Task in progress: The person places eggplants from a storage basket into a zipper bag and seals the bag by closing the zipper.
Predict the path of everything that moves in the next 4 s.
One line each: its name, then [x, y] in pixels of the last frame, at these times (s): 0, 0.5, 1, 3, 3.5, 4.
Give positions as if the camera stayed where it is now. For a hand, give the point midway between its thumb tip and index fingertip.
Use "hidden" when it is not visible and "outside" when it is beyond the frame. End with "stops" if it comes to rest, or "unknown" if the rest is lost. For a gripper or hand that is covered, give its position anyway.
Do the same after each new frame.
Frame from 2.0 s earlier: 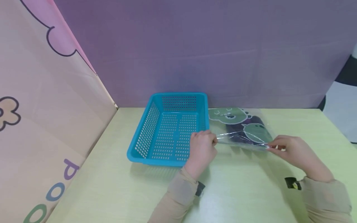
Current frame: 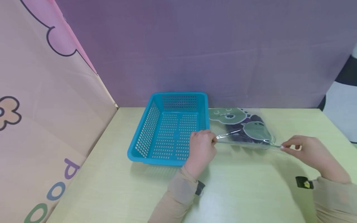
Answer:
right hand: [284, 148] [285, 148] [287, 149] [295, 149] [293, 160] unknown

